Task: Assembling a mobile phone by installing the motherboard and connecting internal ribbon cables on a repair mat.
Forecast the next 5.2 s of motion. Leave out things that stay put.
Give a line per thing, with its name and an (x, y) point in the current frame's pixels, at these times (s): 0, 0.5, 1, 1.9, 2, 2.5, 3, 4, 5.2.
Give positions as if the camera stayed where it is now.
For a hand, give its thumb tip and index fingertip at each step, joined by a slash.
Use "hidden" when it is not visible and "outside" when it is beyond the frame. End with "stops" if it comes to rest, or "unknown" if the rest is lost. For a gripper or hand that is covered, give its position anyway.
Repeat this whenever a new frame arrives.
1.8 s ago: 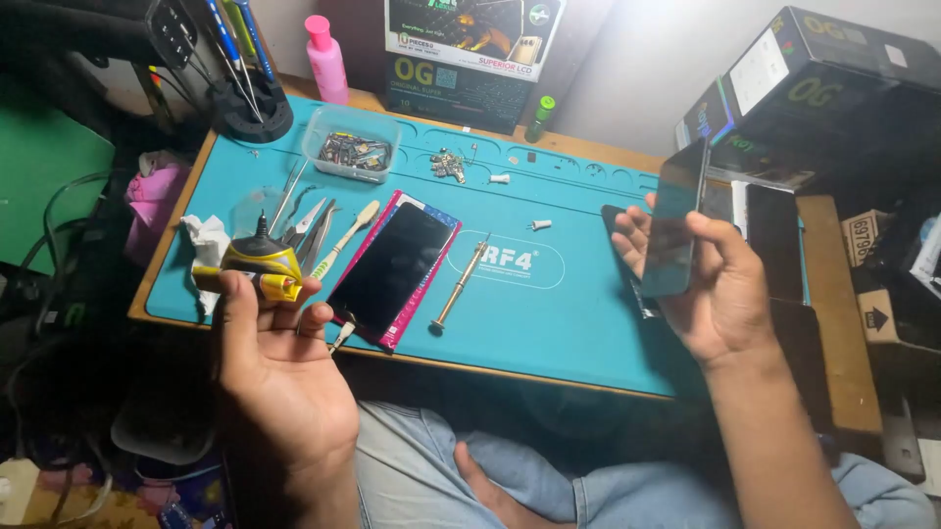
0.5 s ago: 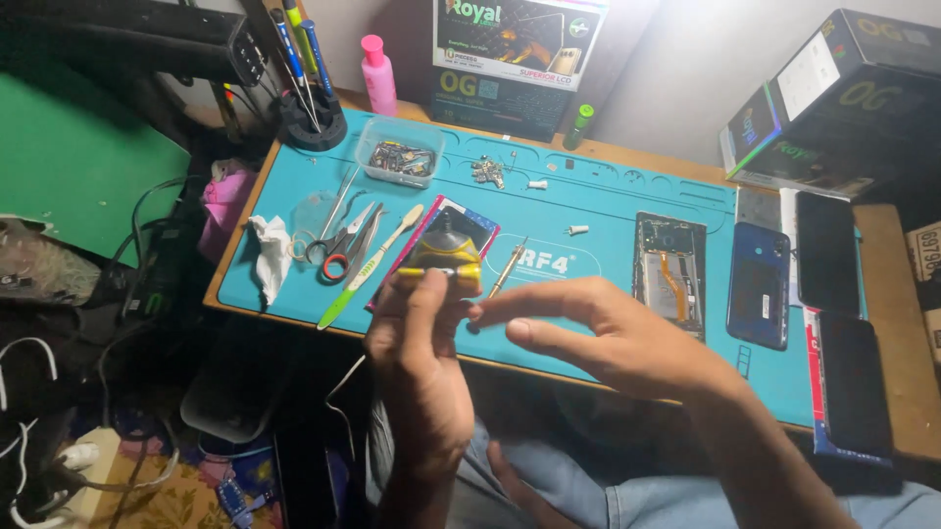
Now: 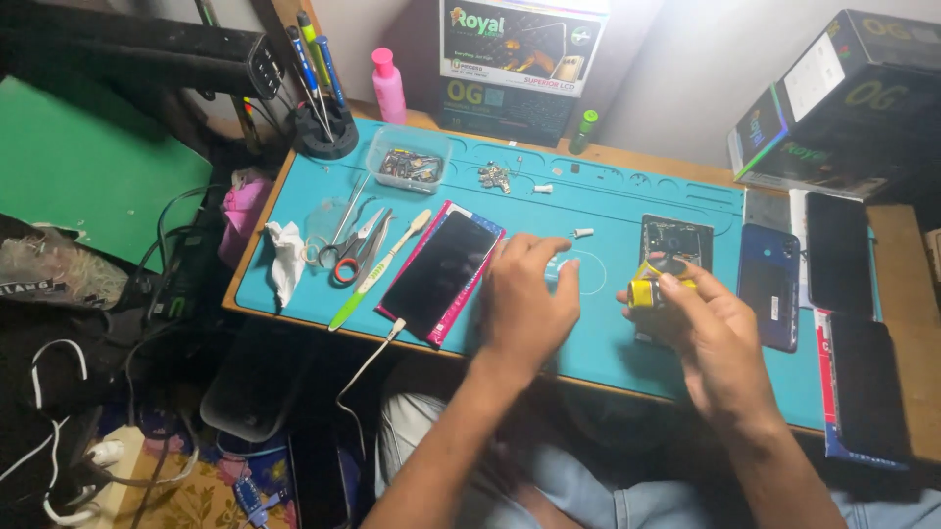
yellow glue tube: (657, 282) (704, 301) (708, 313) (692, 309) (694, 302) (629, 284) (342, 179) (317, 185) (317, 185)
small white glue cap: (582, 232) (644, 237) (666, 274) (641, 292) (645, 288) hidden hidden (299, 209) (299, 209)
opened phone with orange ribbon cable: (675, 264) (675, 264) (675, 264) (675, 264) (675, 264) (675, 264) (675, 264) (673, 283) (724, 269)
left hand: (572, 264)/(568, 249) (661, 240)/(657, 225) (698, 271)/(692, 272) (675, 289)/(645, 322) (663, 302)/(630, 266) (587, 290)/(573, 314) (310, 210)/(314, 216) (511, 333)/(521, 315) (572, 345)/(609, 303)
right hand: (661, 279)/(652, 264) (710, 298)/(698, 263) (709, 315)/(695, 276) (669, 321)/(675, 276) (670, 317)/(675, 269) (608, 290)/(591, 256) (603, 254)/(598, 248) (645, 293)/(705, 281) (731, 292)/(708, 236)

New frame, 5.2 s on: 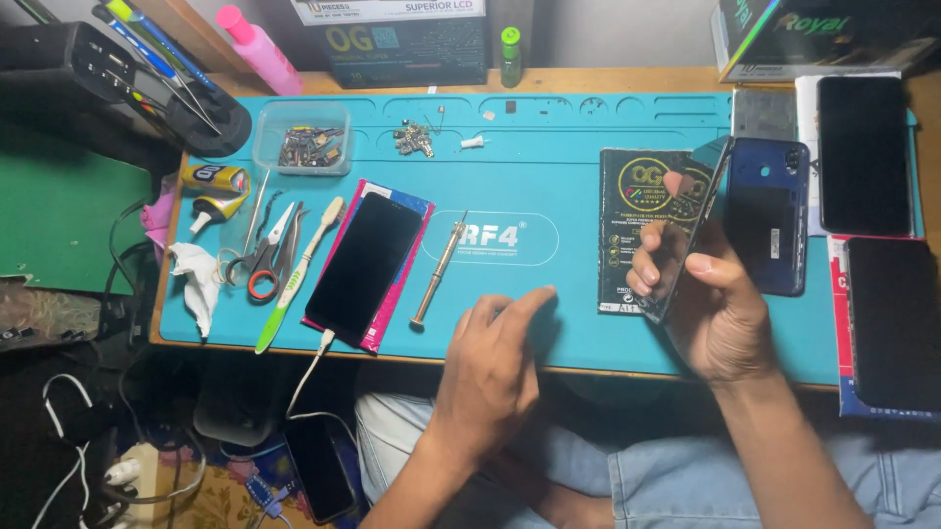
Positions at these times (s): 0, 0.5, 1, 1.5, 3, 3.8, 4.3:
opened phone with orange ribbon cable: (687, 229) (685, 232) (632, 240) (616, 243) stops
left hand: (513, 342)/(547, 291) (525, 319)/(542, 284) (506, 276)/(506, 235) (543, 257)/(545, 222) (552, 264)/(557, 237) (544, 268)/(557, 234) (548, 272)/(564, 233)
right hand: (694, 261)/(669, 182) (686, 267)/(668, 184) (624, 270)/(641, 187) (602, 269)/(633, 188) (591, 270)/(631, 184) stops

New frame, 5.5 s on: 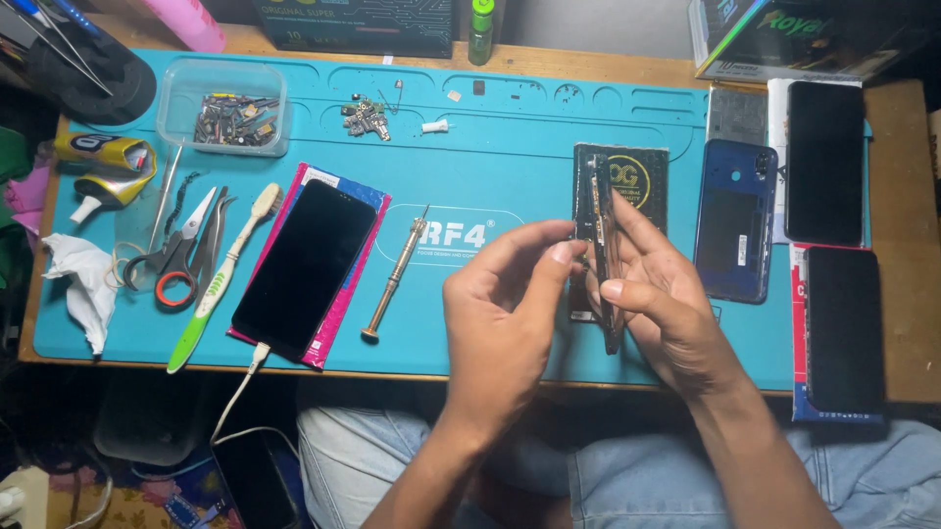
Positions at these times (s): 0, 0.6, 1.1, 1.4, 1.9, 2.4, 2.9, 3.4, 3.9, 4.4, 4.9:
left hand: (568, 245)/(575, 228) (583, 219)/(594, 213) (564, 241)/(574, 229) (563, 245)/(570, 235) stops
right hand: (605, 282)/(596, 188) (613, 277)/(591, 187) (583, 296)/(616, 188) (580, 298)/(616, 189) stops

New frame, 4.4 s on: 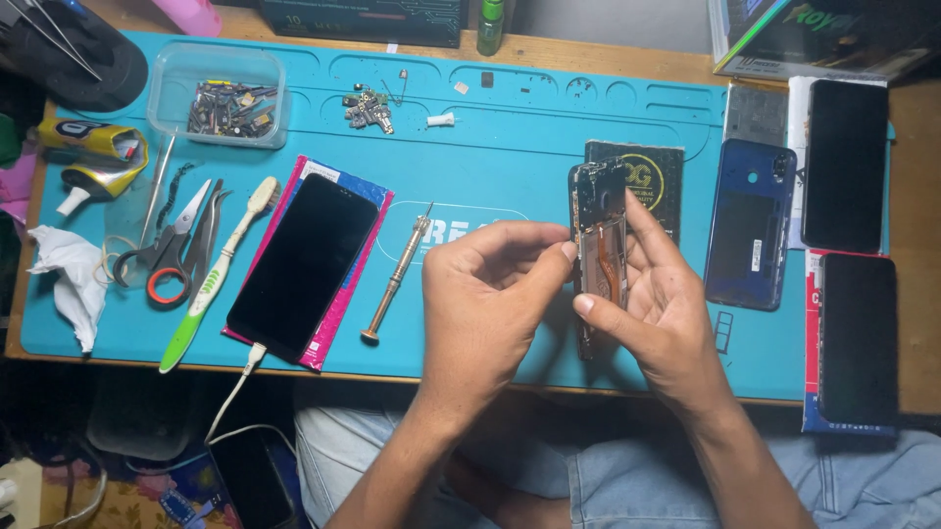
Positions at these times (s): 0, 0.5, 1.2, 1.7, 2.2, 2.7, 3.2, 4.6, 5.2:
opened phone with orange ribbon cable: (600, 257) (598, 259) (598, 257) (613, 257) (612, 258) (601, 260) (634, 249) (659, 262) (630, 276)
left hand: (569, 243)/(574, 236) (569, 244)/(575, 237) (566, 244)/(572, 237) (588, 237)/(597, 228) (592, 237)/(599, 229) (572, 243)/(583, 236) (505, 285)/(509, 266) (576, 397)/(592, 328) (547, 323)/(530, 254)
right hand: (581, 298)/(621, 188) (581, 300)/(623, 189) (579, 299)/(618, 189) (611, 291)/(607, 191) (605, 292)/(616, 189) (589, 298)/(619, 189) (634, 284)/(630, 188) (661, 302)/(644, 202) (606, 324)/(646, 208)

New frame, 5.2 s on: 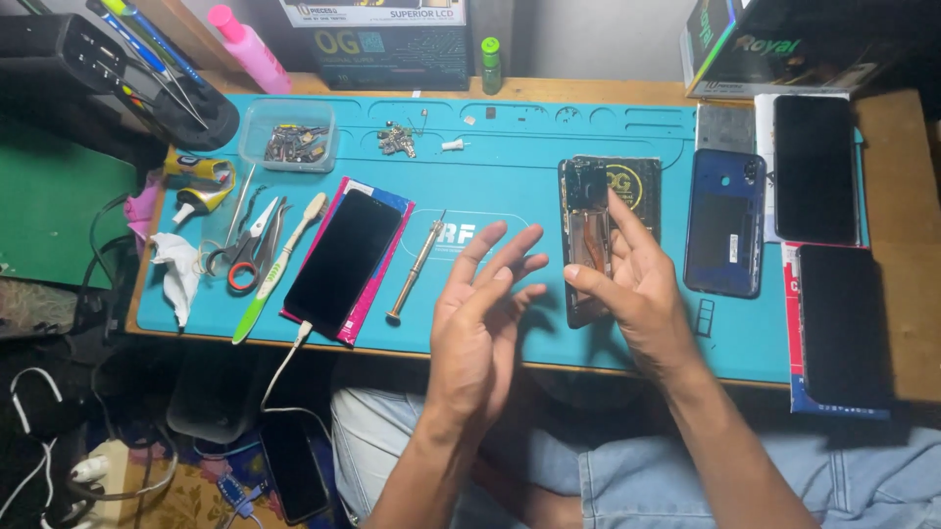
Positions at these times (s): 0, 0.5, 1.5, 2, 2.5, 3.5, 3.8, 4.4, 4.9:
opened phone with orange ribbon cable: (587, 242) (579, 242) (580, 241) (578, 240) (578, 241) (578, 241) (577, 241) (569, 244) (560, 243)
left hand: (512, 273)/(503, 226) (522, 247)/(516, 206) (522, 224)/(522, 185) (520, 224)/(524, 186) (520, 225)/(527, 187) (516, 231)/(540, 188) (511, 231)/(531, 183) (519, 207)/(518, 190) (511, 206)/(518, 201)
right hand: (564, 279)/(600, 191) (554, 277)/(595, 187) (558, 274)/(591, 187) (557, 271)/(590, 187) (559, 267)/(591, 185) (558, 269)/(593, 185) (557, 268)/(591, 185) (550, 280)/(579, 191) (541, 281)/(572, 189)

